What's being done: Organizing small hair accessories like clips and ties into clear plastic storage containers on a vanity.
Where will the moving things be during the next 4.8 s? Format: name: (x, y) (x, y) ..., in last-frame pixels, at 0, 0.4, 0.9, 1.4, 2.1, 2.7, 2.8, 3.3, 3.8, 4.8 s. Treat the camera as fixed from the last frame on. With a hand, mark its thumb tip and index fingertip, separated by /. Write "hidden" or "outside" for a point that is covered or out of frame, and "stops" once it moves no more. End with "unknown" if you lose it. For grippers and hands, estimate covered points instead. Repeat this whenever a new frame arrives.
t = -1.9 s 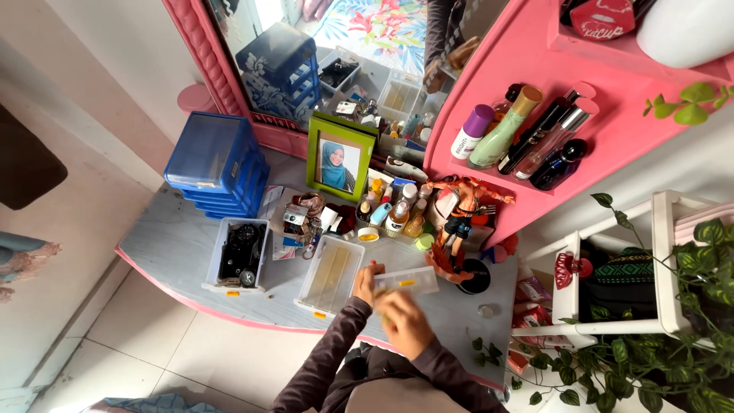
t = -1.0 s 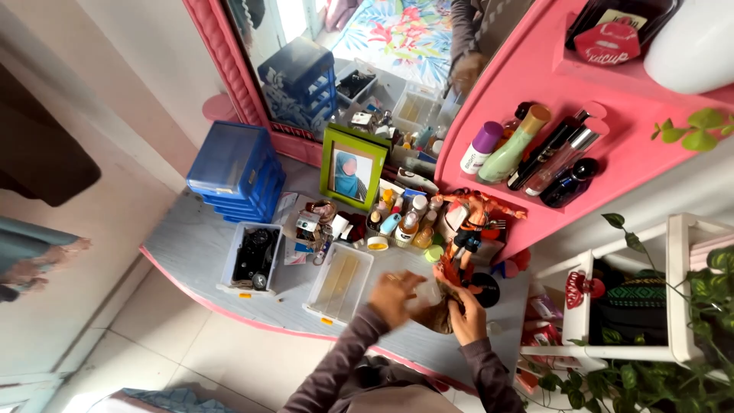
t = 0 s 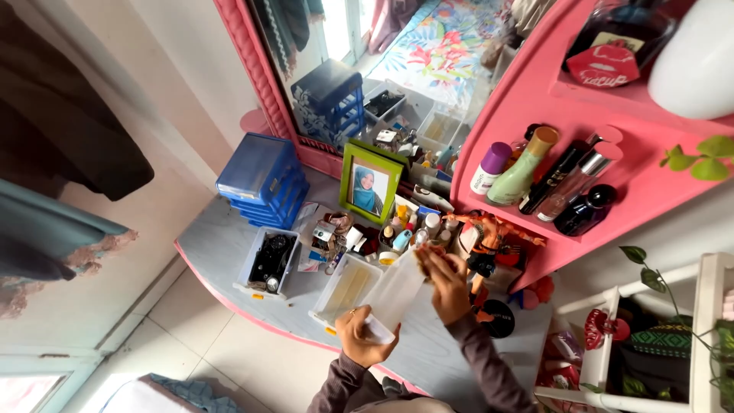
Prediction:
clear plastic drawer: (392, 296) (395, 291) (389, 306) (392, 310) (393, 299) (391, 290) (396, 282) (392, 296) (384, 295) (329, 296)
brown cleaning cloth: (429, 259) (422, 263) (418, 275) (426, 271) (450, 279) (409, 280) (382, 302) (413, 286) (413, 283) (337, 284)
left hand: (394, 326)/(372, 312) (399, 324)/(376, 305) (390, 336)/(367, 325) (392, 345)/(371, 336) (364, 336)/(356, 318) (404, 311)/(382, 288) (401, 307)/(379, 290) (403, 322)/(391, 308) (399, 324)/(383, 325) (341, 320)/(322, 323)
right hand: (442, 275)/(423, 251) (434, 286)/(408, 266) (419, 284)/(414, 270) (433, 285)/(422, 274) (439, 293)/(450, 257) (413, 295)/(404, 275) (394, 315)/(384, 300) (424, 298)/(412, 278) (423, 293)/(412, 283) (347, 290)/(337, 283)

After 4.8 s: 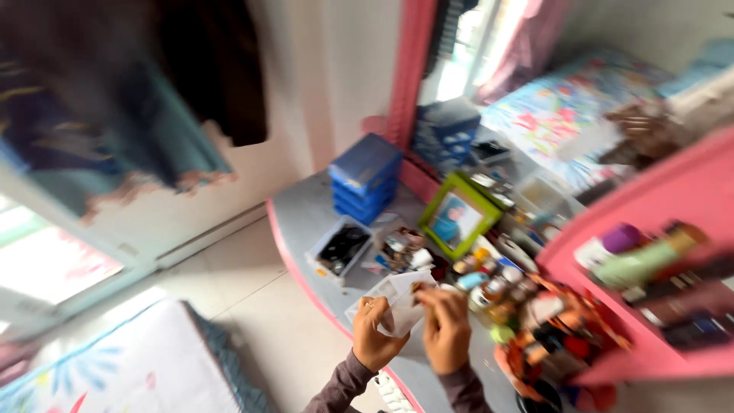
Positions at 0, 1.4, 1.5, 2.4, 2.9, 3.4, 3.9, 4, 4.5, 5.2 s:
clear plastic drawer: (401, 301) (166, 261) (160, 261) (230, 240) (277, 228) (352, 280) (415, 305) (416, 294) (410, 270) (427, 294)
brown cleaning cloth: (420, 293) (132, 306) (128, 304) (187, 284) (253, 251) (371, 268) (453, 278) (431, 291) (496, 324) (437, 297)
left hand: (404, 328)/(389, 323) (179, 302)/(159, 285) (174, 302)/(152, 298) (222, 285)/(203, 274) (269, 268)/(247, 277) (351, 313)/(327, 308) (407, 345)/(392, 335) (408, 337)/(395, 324) (407, 308)/(387, 297) (367, 292)/(379, 290)
right hand: (426, 302)/(421, 292) (143, 315)/(130, 296) (153, 302)/(132, 297) (198, 273)/(193, 271) (261, 257)/(252, 246) (384, 287)/(371, 263) (463, 301)/(459, 273) (437, 321)/(436, 292) (518, 312)/(518, 301) (459, 290)/(466, 279)

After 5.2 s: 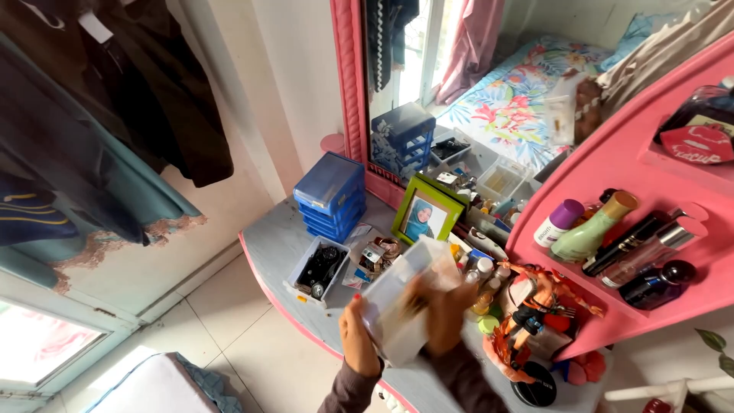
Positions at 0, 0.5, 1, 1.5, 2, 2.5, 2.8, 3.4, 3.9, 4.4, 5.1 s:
clear plastic drawer: (407, 298) (414, 291) (411, 291) (400, 290) (397, 291) (383, 280) (415, 275) (425, 286) (433, 293) (432, 288) (422, 283)
brown cleaning cloth: (411, 301) (381, 319) (388, 314) (403, 303) (399, 303) (440, 345) (438, 347) (439, 364) (437, 373) (431, 376) (442, 370)
left hand: (349, 308)/(361, 304) (353, 305)/(367, 314) (359, 302)/(374, 321) (361, 303)/(378, 312) (357, 302)/(375, 312) (417, 336)/(411, 333) (411, 349)/(419, 336) (407, 361)/(414, 357) (406, 359)/(414, 362) (407, 361)/(414, 362) (409, 360)/(422, 335)
right hand: (430, 289)/(434, 278) (391, 332)/(375, 308) (405, 337)/(392, 315) (414, 336)/(398, 311) (411, 329)/(399, 302) (441, 315)/(416, 306) (436, 321)/(416, 300) (456, 353)/(424, 333) (447, 352)/(428, 345) (442, 349)/(426, 342) (440, 356)/(423, 320)

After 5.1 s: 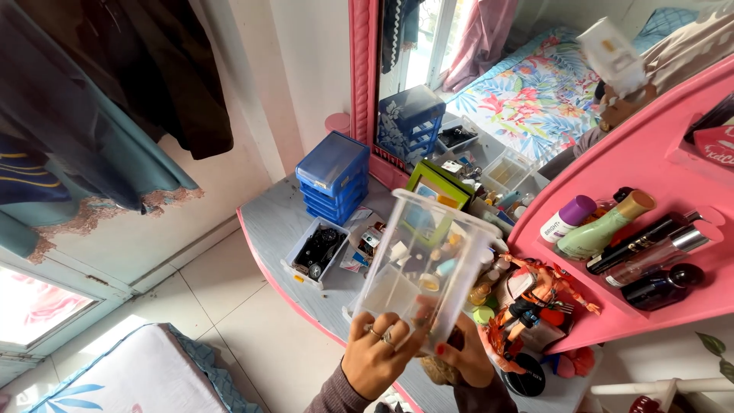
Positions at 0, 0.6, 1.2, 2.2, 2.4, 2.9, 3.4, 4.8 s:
clear plastic drawer: (427, 273) (426, 276) (425, 276) (389, 228) (370, 222) (374, 187) (387, 269) (443, 325)
brown cleaning cloth: (442, 360) (451, 349) (453, 351) (343, 229) (397, 191) (424, 264) hidden hidden
left hand: (410, 349)/(426, 326) (408, 343)/(426, 325) (409, 344)/(427, 327) (349, 239)/(359, 233) (331, 222)/(340, 221) (357, 211)/(358, 206) (353, 259)/(356, 252) (430, 292)/(432, 273)
right hand: (442, 347)/(425, 309) (434, 362)/(432, 304) (432, 363)/(433, 305) (363, 251)/(351, 227) (407, 219)/(401, 188) (436, 260)/(424, 254) (451, 289)/(443, 282) (458, 360)/(458, 350)

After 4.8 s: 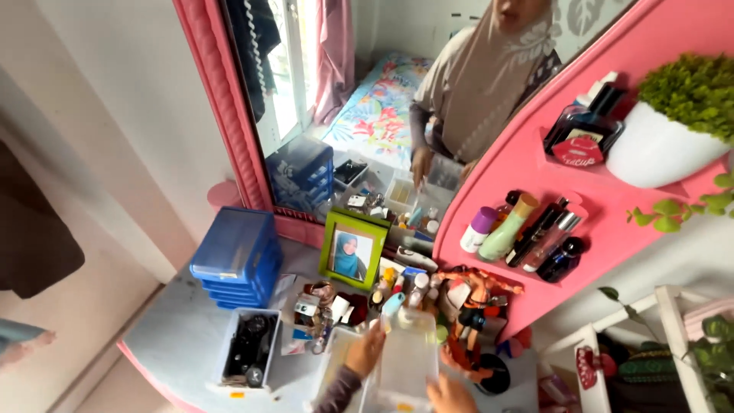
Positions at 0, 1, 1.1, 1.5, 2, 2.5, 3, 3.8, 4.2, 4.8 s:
clear plastic drawer: (341, 365) (346, 365) (346, 366) (330, 332) (328, 305) (363, 323) (385, 367) (374, 381) (346, 352) (302, 292)
brown cleaning cloth: hidden (376, 367) (355, 347) (334, 309) (323, 341) (341, 292) (354, 316) (343, 335) (345, 330) (324, 329)
left hand: (382, 335)/(377, 314) (329, 348)/(316, 329) (328, 361)/(318, 342) (319, 343)/(312, 317) (312, 323)/(306, 281) (342, 333)/(327, 300) (350, 363)/(341, 314) (339, 350)/(322, 327) (332, 346)/(302, 331) (308, 306)/(286, 282)
right hand: (431, 387)/(426, 377) (388, 362)/(384, 349) (369, 351)/(367, 337) (339, 322)/(344, 303) (341, 348)/(326, 352) (345, 311)/(337, 282) (353, 335)/(345, 317) (365, 351)/(354, 320) (351, 350)/(351, 330) (317, 332)/(320, 316)

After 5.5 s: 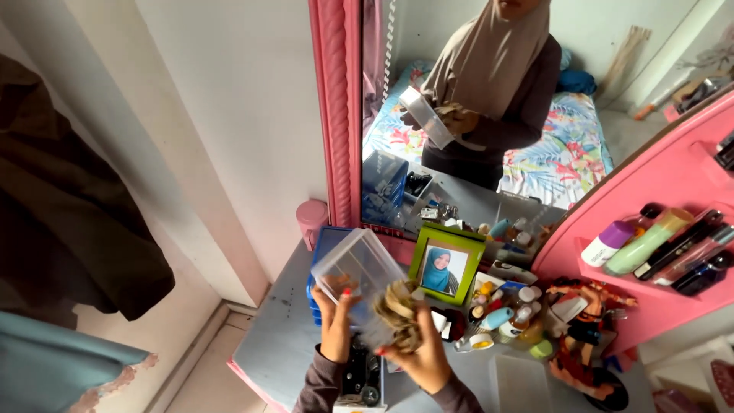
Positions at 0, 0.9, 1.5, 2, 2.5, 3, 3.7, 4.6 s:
clear plastic drawer: (362, 285) (382, 313) (394, 302) (394, 308) (394, 307) (407, 313) (490, 337) (539, 369)
brown cleaning cloth: (398, 315) (435, 292) (395, 301) (369, 332) (367, 336) (382, 345) (514, 322) (571, 351)
left hand: (347, 294)/(335, 275) (368, 319)/(358, 337) (336, 311)/(357, 338) (339, 320)/(357, 347) (336, 322)/(358, 346) (350, 326)/(370, 352) (440, 347)/(462, 375) (490, 382)/(512, 411)
right hand: (379, 352)/(403, 301) (429, 303)/(434, 291) (407, 328)/(404, 304) (399, 347)/(393, 325) (411, 329)/(406, 316) (401, 356)/(396, 344) (523, 353)/(521, 338) (595, 395)/(586, 375)

